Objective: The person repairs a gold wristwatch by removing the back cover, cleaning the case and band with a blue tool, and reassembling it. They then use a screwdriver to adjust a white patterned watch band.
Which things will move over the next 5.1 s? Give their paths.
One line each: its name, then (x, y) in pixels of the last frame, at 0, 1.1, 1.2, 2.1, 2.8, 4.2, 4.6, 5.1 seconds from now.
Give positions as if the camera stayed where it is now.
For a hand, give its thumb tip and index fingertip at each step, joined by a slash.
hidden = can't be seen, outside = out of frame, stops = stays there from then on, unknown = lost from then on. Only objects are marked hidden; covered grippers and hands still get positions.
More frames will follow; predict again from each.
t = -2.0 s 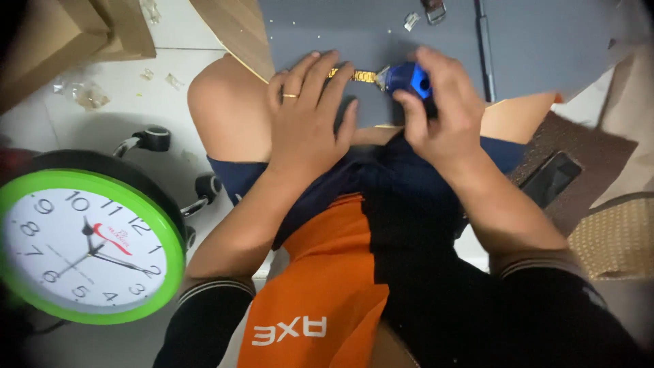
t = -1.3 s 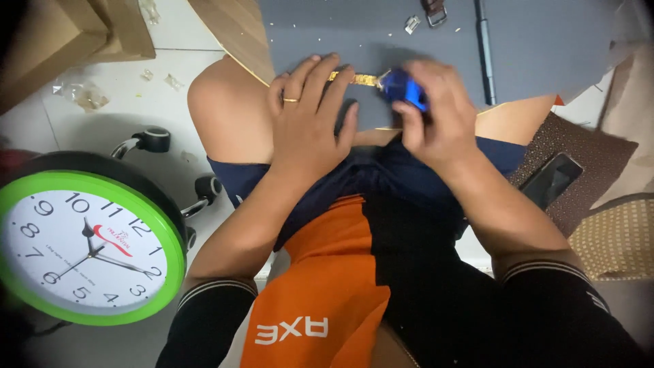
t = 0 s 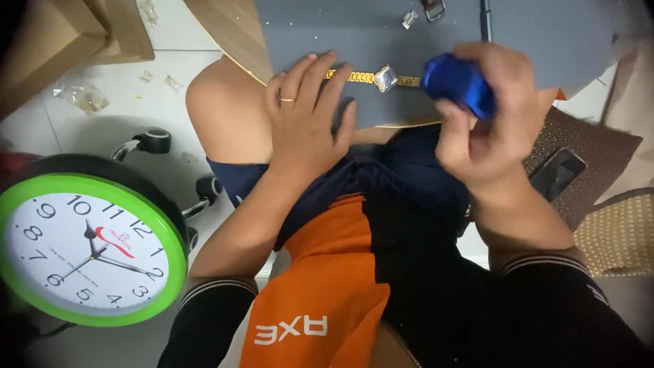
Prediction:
gold wristwatch: (385, 79) (385, 83) (384, 80) (410, 79) (423, 74) (390, 75) (399, 75) (393, 78)
blue metal tool: (459, 86) (433, 85) (448, 68) (536, 25) hidden (406, 88) (488, 75) (418, 82)
left hand: (351, 101)/(346, 65) (350, 103)/(344, 68) (351, 103)/(345, 68) (394, 93)/(397, 67) (399, 90)/(392, 70) (384, 116)/(357, 69) stops
right hand: (437, 94)/(476, 59) (418, 88)/(434, 54) (433, 78)/(460, 43) (553, 13)/outside (538, 23)/(556, 10) (391, 91)/(403, 60) (456, 89)/(526, 51) (402, 88)/(426, 50)

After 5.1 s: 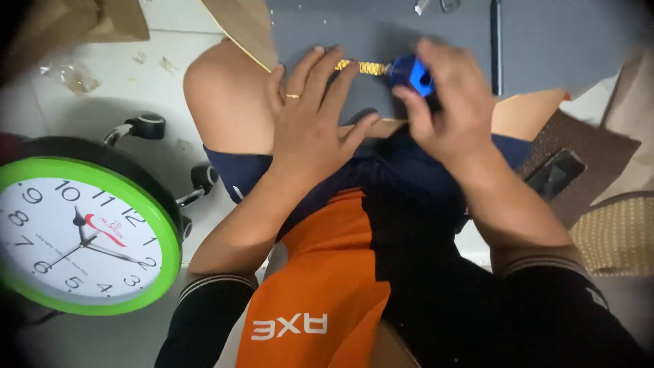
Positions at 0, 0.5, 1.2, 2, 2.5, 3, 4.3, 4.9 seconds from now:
gold wristwatch: (386, 70) (386, 70) (385, 72) (400, 76) (404, 80) stops
blue metal tool: (412, 76) (406, 76) (403, 80) (419, 80) (558, 77) hidden (423, 85) (424, 81)
left hand: (375, 111)/(350, 63) (374, 112)/(352, 65) (373, 112)/(353, 65) (374, 115)/(356, 66) (355, 108)/(340, 57) (267, 99)/(264, 75) (262, 94)/(264, 70) (261, 92)/(258, 66)
right hand: (396, 81)/(421, 42) (389, 81)/(408, 49) (393, 82)/(410, 50) (400, 84)/(419, 49) (516, 89)/(593, 52) unknown

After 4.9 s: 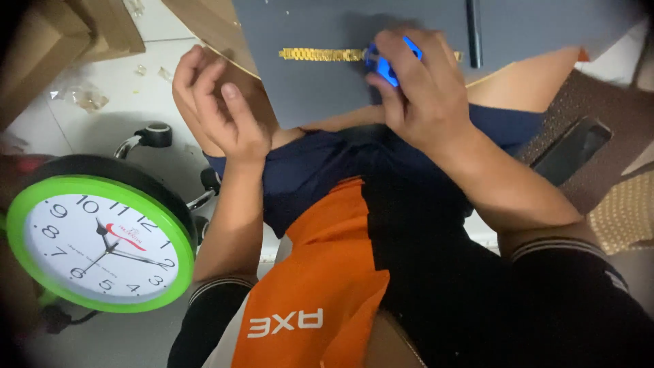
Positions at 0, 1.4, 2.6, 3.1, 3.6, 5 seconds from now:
gold wristwatch: (363, 55) (373, 60) (438, 138) (465, 138) (467, 118) (473, 144)
left hand: (228, 93)/(222, 67) (375, 69)/(367, 43) (432, 137)/(442, 120) (475, 138)/(475, 124) (461, 127)/(474, 94) (454, 151)/(465, 138)
right hand: (367, 77)/(373, 46) outside (452, 170)/(472, 116) (475, 140)/(485, 119) (484, 118)/(494, 97) (449, 138)/(467, 131)

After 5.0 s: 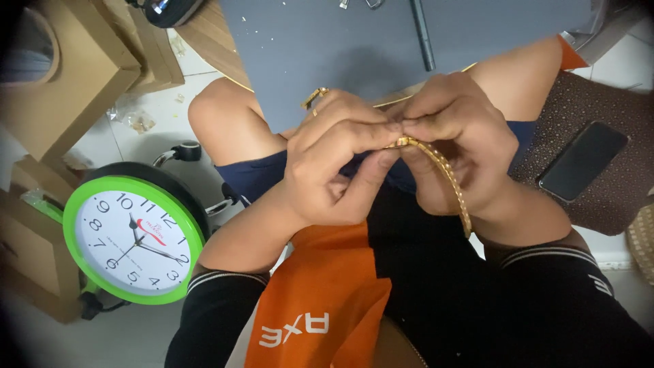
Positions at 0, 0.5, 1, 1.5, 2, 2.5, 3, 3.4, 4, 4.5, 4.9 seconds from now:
gold wristwatch: (403, 141) (403, 139) (386, 109) (384, 104) (389, 112) (380, 110) (354, 113) (364, 93) (337, 66) (334, 64) (343, 65)
blue metal tool: hidden hidden hidden hidden hidden hidden hidden hidden (445, 33) (342, 63) (351, 64)
left hand: (395, 149)/(399, 136) (397, 145)/(400, 127) (379, 135)/(384, 94) (379, 123)/(382, 82) (379, 127)/(383, 89) (377, 134)/(385, 91) (338, 103)/(368, 111) (358, 104)/(371, 94) (325, 73)/(315, 40) (304, 88)/(303, 70) (304, 92)/(305, 67)
right hand: (394, 137)/(404, 130) (407, 143)/(405, 127) (401, 104)/(396, 102) (386, 115)/(410, 98) (392, 119)/(407, 107) (393, 121)/(403, 104) (462, 95)/(476, 75) outside/(550, 14) (453, 6)/outside (355, 18)/(342, 45) (363, 18)/(354, 45)

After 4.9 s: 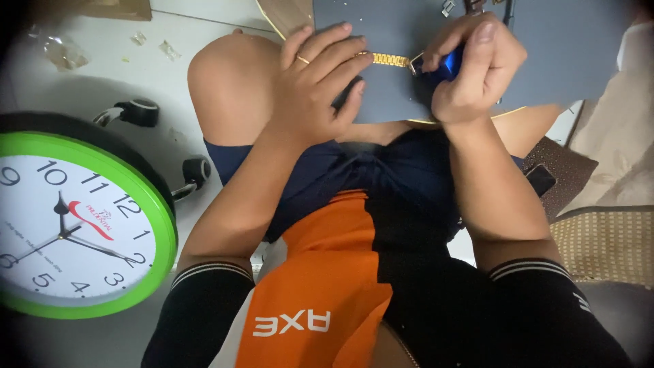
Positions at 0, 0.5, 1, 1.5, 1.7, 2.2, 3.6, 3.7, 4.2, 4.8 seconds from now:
gold wristwatch: (416, 64) (420, 62) (413, 63) (421, 63) (421, 63) (415, 69) (418, 72) (430, 68) stops
blue metal tool: (441, 66) (454, 61) (451, 56) (453, 53) (461, 51) (439, 65) (464, 88) (513, 80) (536, 77) (488, 72)
left hand: (363, 81)/(372, 55) (361, 80)/(373, 59) (356, 81)/(365, 62) (383, 92)/(383, 61) (371, 88)/(374, 57) (367, 94)/(374, 63) (366, 97)/(370, 74) stops
right hand: (486, 28)/(443, 48) (493, 23)/(448, 48) (475, 20)/(436, 50) (485, 16)/(446, 42) (484, 18)/(447, 41) (466, 32)/(430, 59) (504, 44)/(457, 71) (583, 35)/(510, 65) (618, 24)/(539, 61) (552, 9)/(497, 44)

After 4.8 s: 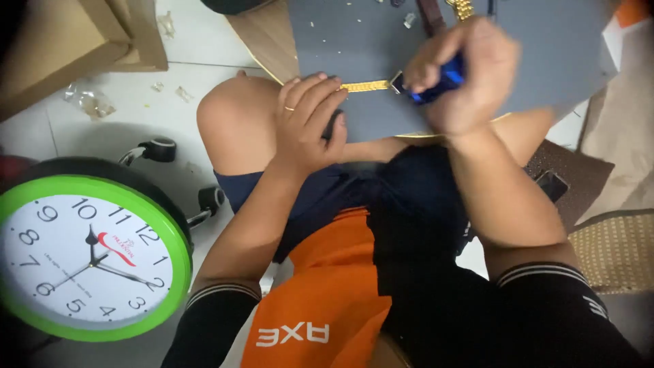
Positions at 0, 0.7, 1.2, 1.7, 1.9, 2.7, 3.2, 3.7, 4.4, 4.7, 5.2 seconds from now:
blue metal tool: (440, 80) (449, 81) (420, 82) (434, 65) (422, 73) (429, 70) (448, 67) (432, 65) (422, 70) (424, 70) (453, 65)
right hand: (482, 23)/(445, 56) (490, 26)/(449, 63) (462, 28)/(429, 61) (472, 10)/(433, 49) (460, 19)/(425, 54) (462, 10)/(426, 51) (464, 25)/(423, 49) (465, 14)/(428, 49) (441, 16)/(417, 50) (451, 24)/(420, 56) (486, 11)/(449, 44)

